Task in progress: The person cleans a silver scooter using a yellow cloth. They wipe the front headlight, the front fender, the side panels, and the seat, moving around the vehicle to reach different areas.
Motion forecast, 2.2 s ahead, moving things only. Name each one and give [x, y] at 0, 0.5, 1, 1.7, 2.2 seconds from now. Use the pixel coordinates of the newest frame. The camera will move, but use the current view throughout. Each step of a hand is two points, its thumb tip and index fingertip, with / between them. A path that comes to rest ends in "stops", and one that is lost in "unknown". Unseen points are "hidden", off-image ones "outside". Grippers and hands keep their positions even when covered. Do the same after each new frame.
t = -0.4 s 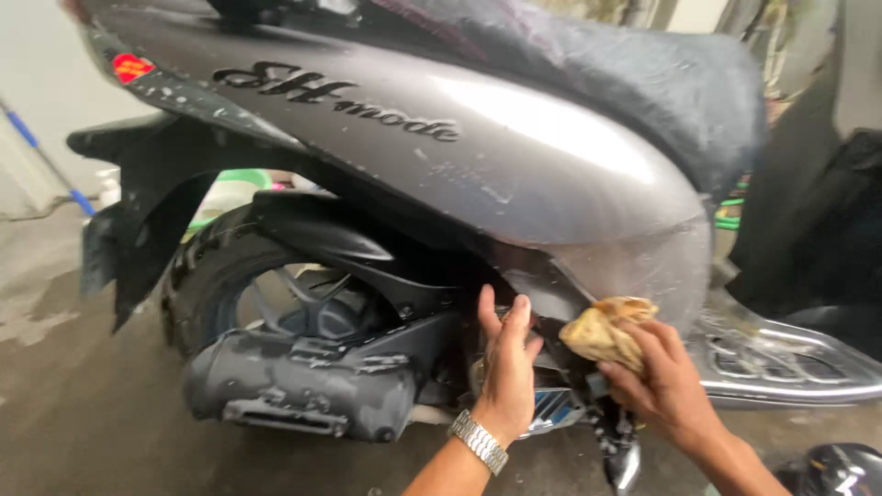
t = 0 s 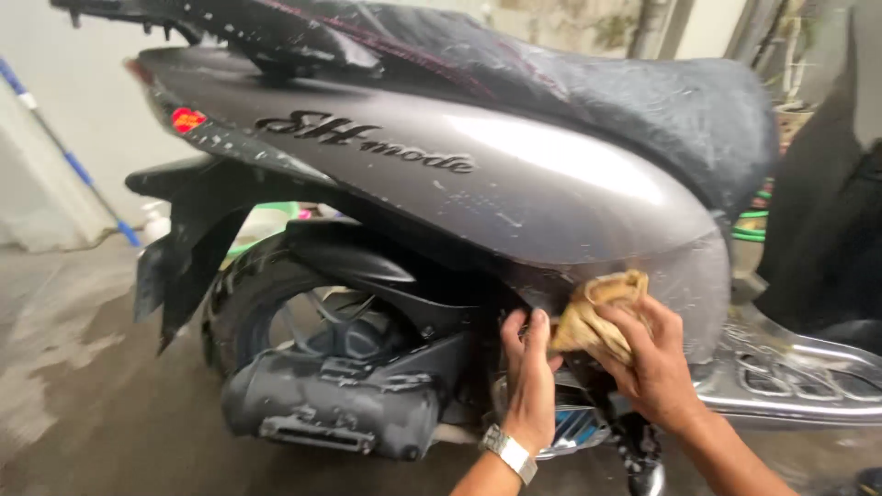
yellow cloth: [597, 314] [631, 349] [633, 417] [714, 237] [754, 242]
left hand: [532, 321]/[536, 316] [568, 316]/[563, 316] [558, 315]/[556, 322] [576, 322]/[557, 316] [567, 324]/[545, 317]
right hand: [589, 353]/[602, 313] [628, 375]/[631, 345] [645, 441]/[644, 413] [707, 267]/[736, 240] [747, 226]/[746, 240]

